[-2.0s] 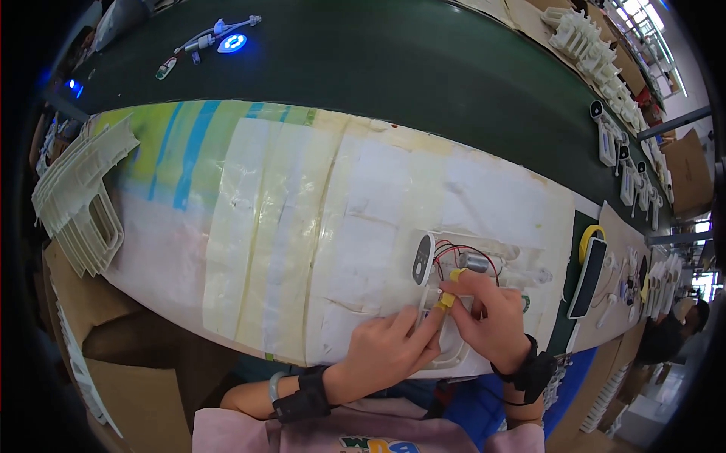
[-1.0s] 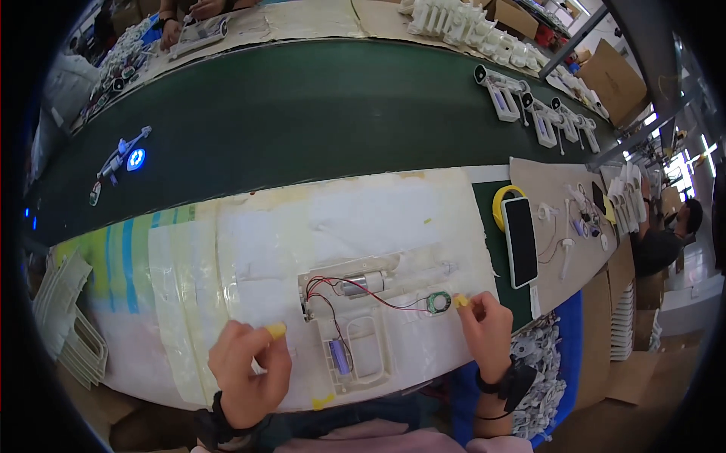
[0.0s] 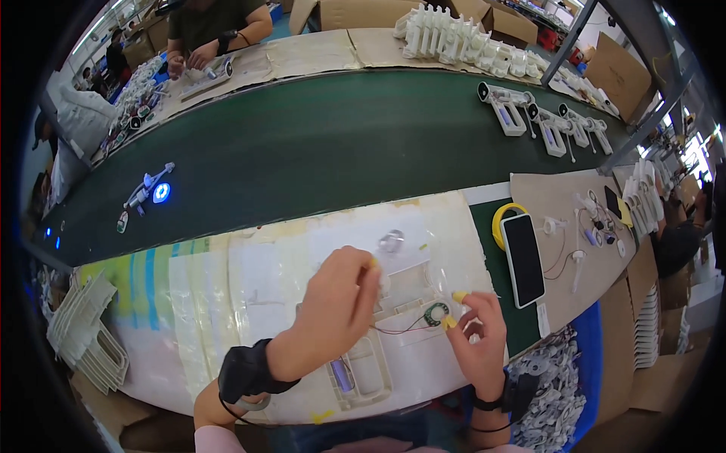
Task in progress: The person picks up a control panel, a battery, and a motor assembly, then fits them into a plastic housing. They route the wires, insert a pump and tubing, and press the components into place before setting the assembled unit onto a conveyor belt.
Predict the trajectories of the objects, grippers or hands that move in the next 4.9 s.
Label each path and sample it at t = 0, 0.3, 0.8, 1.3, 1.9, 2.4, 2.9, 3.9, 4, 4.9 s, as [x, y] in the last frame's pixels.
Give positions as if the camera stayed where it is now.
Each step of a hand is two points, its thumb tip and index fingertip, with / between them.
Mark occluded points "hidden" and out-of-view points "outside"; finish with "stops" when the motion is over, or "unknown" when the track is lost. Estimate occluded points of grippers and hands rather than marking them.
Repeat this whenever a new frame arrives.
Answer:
white plastic toy gun housing: [380, 323] [380, 323] [380, 323] [380, 323] [380, 323] [380, 323] [349, 309] [344, 336] [350, 344] [358, 376]
motor pump with clear tube and nozzle: [372, 277] [353, 282] [350, 278] [365, 271] [431, 286] [434, 280] [431, 287] [372, 312] [376, 312] [405, 312]
round LED ring with green circuit board: [437, 314] [437, 314] [437, 314] [433, 317] [460, 277] [445, 274] [435, 282] [436, 292] stops
left hand: [376, 277]/[373, 271] [333, 284]/[334, 274] [352, 280]/[368, 287] [369, 269]/[363, 289] [432, 290]/[421, 298] [425, 288]/[419, 280] [415, 297]/[415, 291] [335, 320]/[333, 302] [346, 333]/[345, 311] [378, 332]/[382, 317]
right hand: [446, 328]/[455, 299] [382, 298]/[377, 277] [359, 357]/[363, 334] [432, 330]/[451, 316] [472, 296]/[478, 284] [464, 288]/[463, 276] [455, 295]/[450, 281] [416, 318]/[433, 296] [390, 342]/[411, 309] [439, 338]/[434, 312]

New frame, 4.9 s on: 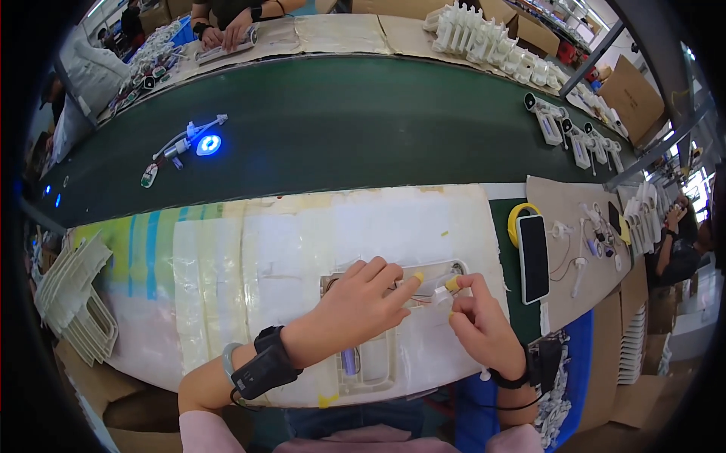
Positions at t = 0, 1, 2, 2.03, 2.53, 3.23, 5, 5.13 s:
white plastic toy gun housing: [374, 345] [399, 305] [371, 315] [371, 315] [363, 315] [406, 140] [497, 117] [497, 117]
motor pump with clear tube and nozzle: [422, 289] [398, 291] [398, 291] [398, 291] [398, 291] hidden hidden hidden
left hand: [398, 304]/[405, 289] [398, 315]/[390, 312] [351, 313]/[349, 310] [351, 311]/[347, 309] [318, 300]/[315, 294] [290, 269]/[280, 238] [274, 275]/[269, 241] [278, 277]/[272, 244]
right hand: [453, 316]/[452, 291] [449, 325]/[445, 313] [392, 346]/[405, 339] [390, 346]/[403, 339] [379, 362]/[395, 345] [412, 177]/[428, 163] unknown

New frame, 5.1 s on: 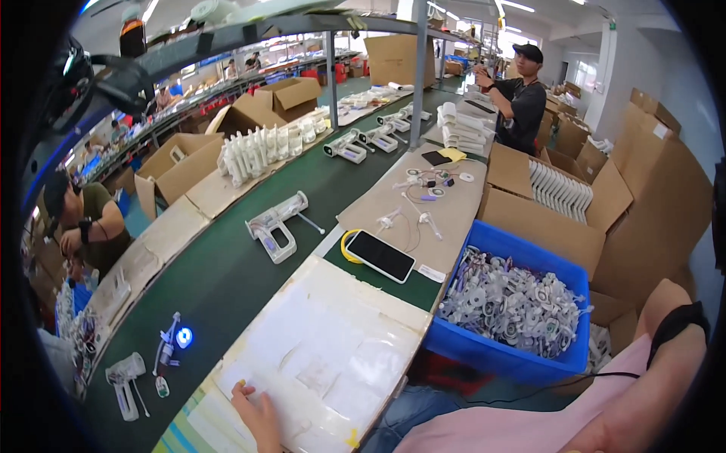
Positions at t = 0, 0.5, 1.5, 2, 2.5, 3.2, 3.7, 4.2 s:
black oval control panel with wired motor and light: [162, 386] [162, 386] [162, 386] [162, 386] [167, 380] [173, 374] [176, 376] [181, 378]
left hand: [262, 401]/[240, 385] [267, 397]/[247, 383] [268, 405]/[262, 397] [214, 396]/[199, 391] [187, 349]/[174, 349] [165, 380]/[151, 368] [182, 373]/[159, 372] [176, 379]/[158, 387]

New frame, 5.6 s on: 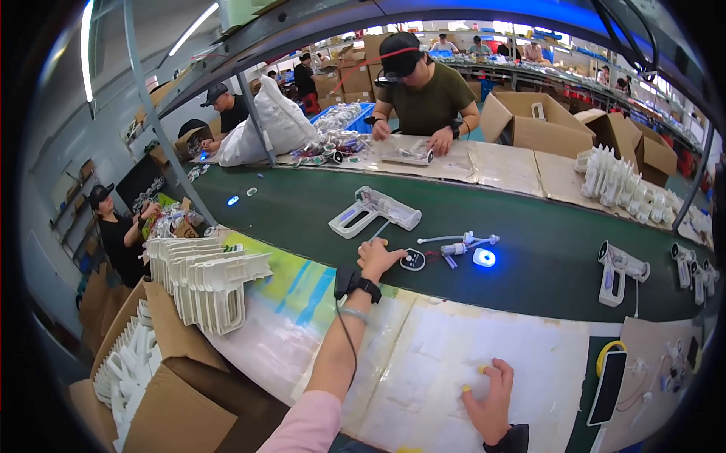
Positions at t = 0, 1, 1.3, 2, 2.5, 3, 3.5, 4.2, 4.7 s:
white plastic toy gun housing: hidden [376, 362] [437, 366] stops
black oval control panel with wired motor and light: [413, 259] [413, 260] [413, 260] [422, 270] [489, 251] [522, 211] [555, 194] [614, 189] [591, 148]
purple cylindrical battery: [450, 262] [450, 262] [450, 262] [450, 262] [475, 295] [512, 271] [523, 281] [529, 291] [528, 174]
left hand: [405, 256]/[380, 245] [348, 336]/[356, 324] [430, 285]/[440, 275] [429, 277]/[415, 263] [509, 252]/[493, 268] [508, 218]/[519, 209] [543, 220]/[545, 210] [559, 196]/[543, 183] [514, 125]/[501, 122]
right hand: [468, 393]/[485, 373] [487, 388]/[498, 370] [490, 379]/[503, 363] [476, 370]/[484, 358] [511, 234]/[500, 247] [545, 187]/[538, 193] [583, 173]/[565, 178] [614, 155]/[605, 165] [593, 139]/[579, 145]

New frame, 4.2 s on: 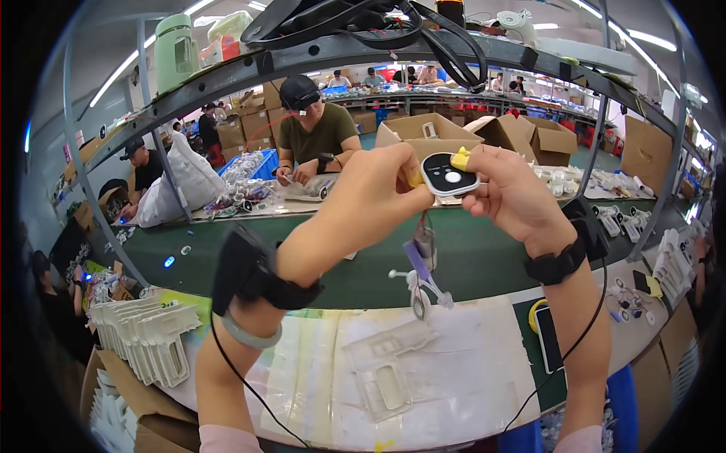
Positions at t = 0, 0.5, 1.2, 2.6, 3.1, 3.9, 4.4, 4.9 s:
white plastic toy gun housing: [386, 362] [386, 362] [386, 362] [386, 362] [377, 377] [386, 388] [354, 359] [372, 363]
black oval control panel with wired motor and light: [449, 174] [436, 154] [422, 270] [350, 347] [355, 345] [336, 357] stops
purple cylindrical battery: [417, 260] [398, 182] [359, 308] [373, 372] [373, 372] [373, 372] [373, 372] [377, 379]
left hand: [426, 193]/[412, 187] [382, 152]/[372, 152] [370, 311]/[365, 302] [362, 384]/[360, 374] [362, 384]/[354, 369] [374, 392]/[362, 391] [332, 359]/[328, 351] [355, 386]/[348, 379]
right hand: [460, 153]/[457, 162] [446, 147]/[439, 154] [434, 253]/[440, 261] [367, 340]/[374, 341] [372, 338]/[377, 340] [346, 358]/[352, 355] [397, 389]/[392, 369] [383, 396]/[380, 369]

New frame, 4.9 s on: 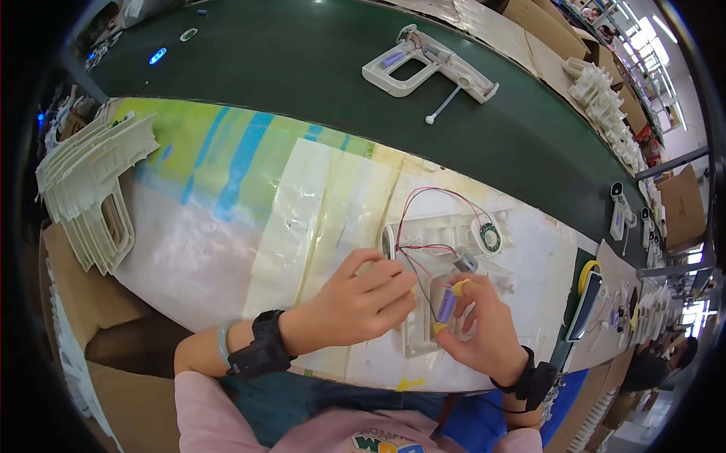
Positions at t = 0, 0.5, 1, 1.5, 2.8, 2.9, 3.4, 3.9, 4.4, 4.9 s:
purple cylindrical battery: [447, 306] [416, 312] [435, 303] [415, 317] [415, 316] [414, 315] [415, 316] stops
left hand: [406, 305]/[405, 297] [400, 304]/[400, 293] [400, 301]/[401, 290] [395, 300]/[401, 286] [394, 302]/[395, 297] [393, 302]/[393, 298] [392, 304]/[393, 298] [393, 305]/[396, 295] [392, 304]/[395, 296] [396, 308]/[386, 298]
right hand: [441, 329]/[456, 290] [422, 336]/[429, 298] [427, 332]/[442, 288] [424, 340]/[418, 307] [426, 339]/[423, 302] [431, 339]/[427, 299] [427, 342]/[429, 302] [423, 347]/[425, 306] [441, 331]/[432, 306] [493, 285]/[500, 268]

